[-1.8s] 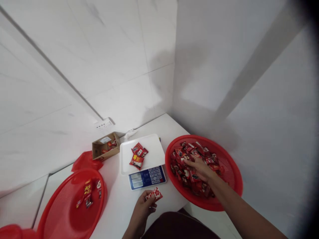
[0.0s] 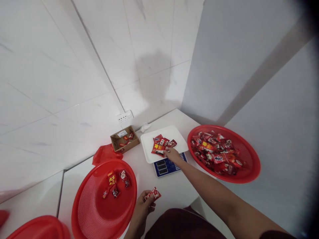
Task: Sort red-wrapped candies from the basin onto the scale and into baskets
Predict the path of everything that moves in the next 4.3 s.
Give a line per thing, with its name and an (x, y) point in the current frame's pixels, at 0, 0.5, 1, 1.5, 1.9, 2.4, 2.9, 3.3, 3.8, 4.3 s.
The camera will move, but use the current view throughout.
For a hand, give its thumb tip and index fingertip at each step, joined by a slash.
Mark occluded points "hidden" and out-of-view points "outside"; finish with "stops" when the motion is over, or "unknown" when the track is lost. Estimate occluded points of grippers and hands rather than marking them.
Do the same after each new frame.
red and white patterned candy: (154, 194) (152, 194) (155, 192) (163, 196) (165, 197) (165, 192) (166, 193) (166, 172) (166, 146) (167, 149)
red candy with white label: (162, 142) (164, 141) (205, 141) hidden hidden hidden hidden hidden hidden hidden
left hand: (154, 193)/(154, 194) (153, 193)/(153, 194) (156, 191)/(155, 192) (165, 195)/(163, 196) (166, 194)/(164, 198) (165, 189)/(166, 198) (166, 188)/(166, 198) (162, 184)/(164, 188) (159, 191)/(159, 194) (155, 187)/(155, 189)
right hand: (165, 151)/(164, 151) (164, 143)/(164, 142) (207, 144)/(209, 145) (176, 170)/(174, 171) (164, 192)/(170, 202) (165, 190)/(170, 199) (166, 191)/(170, 199) (168, 170)/(170, 174) (169, 147)/(166, 148) (162, 140)/(161, 136)

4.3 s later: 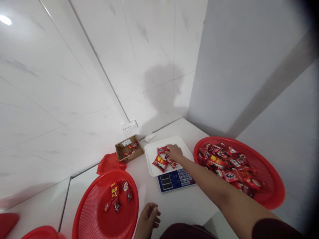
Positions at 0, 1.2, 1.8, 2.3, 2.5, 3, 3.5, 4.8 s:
red candy with white label: hidden hidden hidden hidden hidden (209, 153) (161, 153) (161, 153)
red snack packet with dark logo: (162, 150) (169, 211) (168, 208) (170, 206) (171, 206) (174, 205) (163, 214) (171, 222)
left hand: (157, 206)/(157, 208) (170, 209)/(169, 206) (167, 204)/(165, 202) unknown
right hand: (166, 152)/(166, 148) (192, 185)/(187, 177) (241, 169)/(240, 167) (235, 164)/(236, 159) (236, 164)/(234, 162) (212, 156)/(209, 154) (180, 164)/(178, 161) (172, 218)/(174, 229)

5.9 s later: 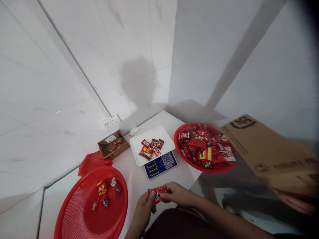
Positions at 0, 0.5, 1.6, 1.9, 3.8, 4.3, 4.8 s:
red snack packet with dark logo: (158, 195) (157, 195) (161, 193) (166, 181) hidden hidden hidden
left hand: (154, 189)/(156, 202) (155, 192)/(158, 203) (160, 194)/(162, 200) (159, 191)/(162, 197) unknown
right hand: (158, 196)/(161, 203) (159, 197)/(159, 203) (163, 201)/(162, 201) (167, 182)/(165, 182) (194, 139)/(193, 135) (193, 137)/(193, 138) (195, 126)/(196, 130)

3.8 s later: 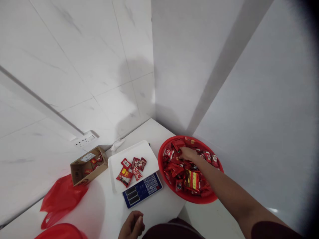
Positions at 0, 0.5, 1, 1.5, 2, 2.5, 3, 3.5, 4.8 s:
green-wrapped candy: hidden hidden (174, 149) (125, 211) (114, 231) (108, 234) outside outside outside
right hand: (180, 157)/(179, 151) (178, 155)/(179, 155) (176, 149)/(179, 152) (130, 207)/(135, 212) (117, 224)/(124, 227) (114, 236)/(122, 225) outside/(113, 233) outside (128, 218)/(138, 224)

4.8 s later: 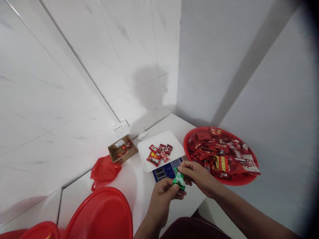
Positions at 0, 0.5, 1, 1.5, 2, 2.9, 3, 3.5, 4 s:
green-wrapped candy: (179, 179) (180, 172) (181, 165) (185, 163) (206, 146) (198, 145) stops
red plastic mesh basket: (100, 219) (100, 219) (100, 219) (100, 219) (106, 215) (116, 199) (115, 201) (114, 208) (112, 210)
left hand: (179, 184)/(179, 188) (182, 173)/(182, 177) (177, 158)/(177, 164) (183, 164)/(180, 164) (138, 198)/(131, 191) (143, 213)/(145, 193) (141, 214)/(144, 193) (146, 215)/(147, 199) (144, 220)/(141, 204)
right hand: (176, 167)/(183, 175) (178, 161)/(186, 167) (181, 171)/(183, 177) (186, 164)/(184, 165) (204, 146)/(206, 148) (202, 145)/(200, 140) (202, 144)/(199, 139) (166, 159)/(164, 149) (165, 154)/(161, 151)

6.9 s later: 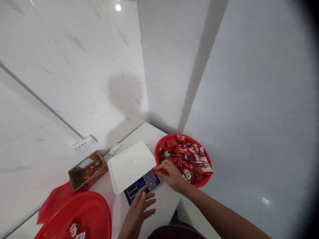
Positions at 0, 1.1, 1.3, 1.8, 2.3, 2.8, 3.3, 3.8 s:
orange and red snack packet: (158, 171) (126, 172) stops
red snack packet with dark logo: hidden (176, 172) (163, 175) (146, 197) (137, 168) stops
red, yellow and white snack packet: hidden hidden hidden hidden hidden (170, 160) (142, 203) (145, 212)
left hand: (143, 190)/(147, 186) (140, 194)/(141, 191) (148, 193)/(149, 186) (145, 200)/(144, 193) (136, 207)/(136, 202) (137, 208)/(138, 205) (135, 199)/(140, 192) (140, 204)/(140, 205)
right hand: (162, 172)/(157, 170) (173, 166)/(174, 168) (162, 167)/(165, 172) (146, 188)/(150, 192) (160, 166)/(158, 159) (176, 162)/(173, 155) (143, 193)/(140, 201) (142, 204)/(142, 205)

